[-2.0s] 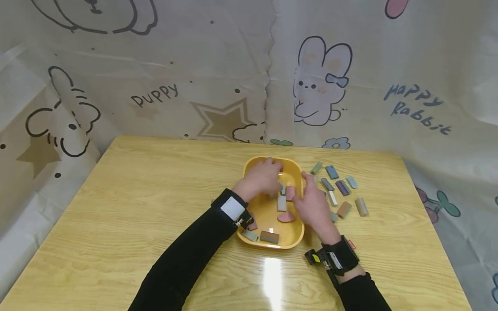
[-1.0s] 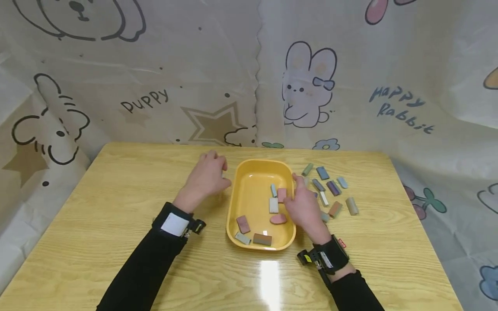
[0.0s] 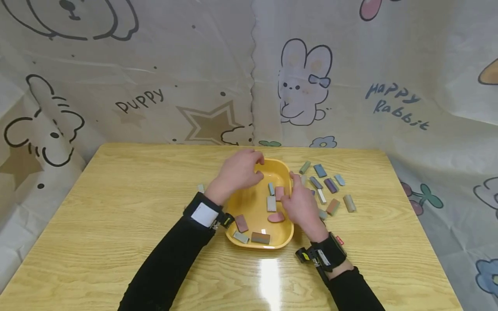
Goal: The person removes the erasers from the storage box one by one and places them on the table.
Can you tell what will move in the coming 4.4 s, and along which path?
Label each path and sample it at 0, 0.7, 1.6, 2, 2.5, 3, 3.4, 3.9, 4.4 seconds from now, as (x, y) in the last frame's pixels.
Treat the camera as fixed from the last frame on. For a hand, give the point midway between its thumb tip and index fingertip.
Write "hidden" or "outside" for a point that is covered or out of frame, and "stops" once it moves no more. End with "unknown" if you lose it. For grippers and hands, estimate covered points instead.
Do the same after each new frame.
small light blue eraser: (271, 188) hidden (214, 183) stops
left hand: (255, 169) (268, 189) (214, 182) (217, 175) (275, 181) (275, 192) (267, 188) (222, 166) (210, 169)

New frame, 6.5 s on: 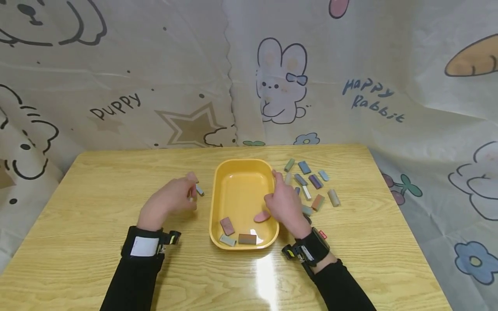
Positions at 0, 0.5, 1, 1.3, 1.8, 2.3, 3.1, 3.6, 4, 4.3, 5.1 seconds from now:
pink oval eraser: (261, 217) (261, 217) (261, 217) (261, 217) (265, 213) (261, 208) (170, 202) (164, 205) (159, 208) (155, 210) (155, 210)
left hand: (191, 199) (190, 199) (252, 199) (255, 202) (257, 210) (252, 208) (166, 204) (166, 197) (230, 201) (250, 231) (205, 216)

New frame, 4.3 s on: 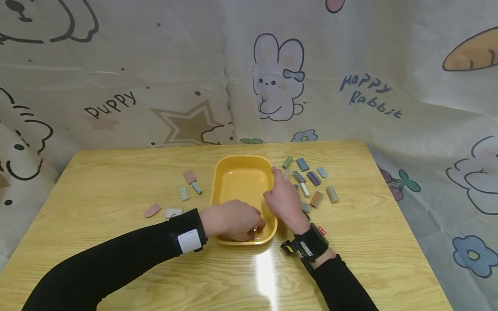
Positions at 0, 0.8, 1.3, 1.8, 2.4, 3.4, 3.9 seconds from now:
dusky pink eraser: (225, 222) (225, 222) (225, 222) (225, 222) hidden (193, 222) (186, 226)
left hand: (249, 230) (203, 215) (185, 245) (219, 219) (226, 224) (193, 218) (183, 229)

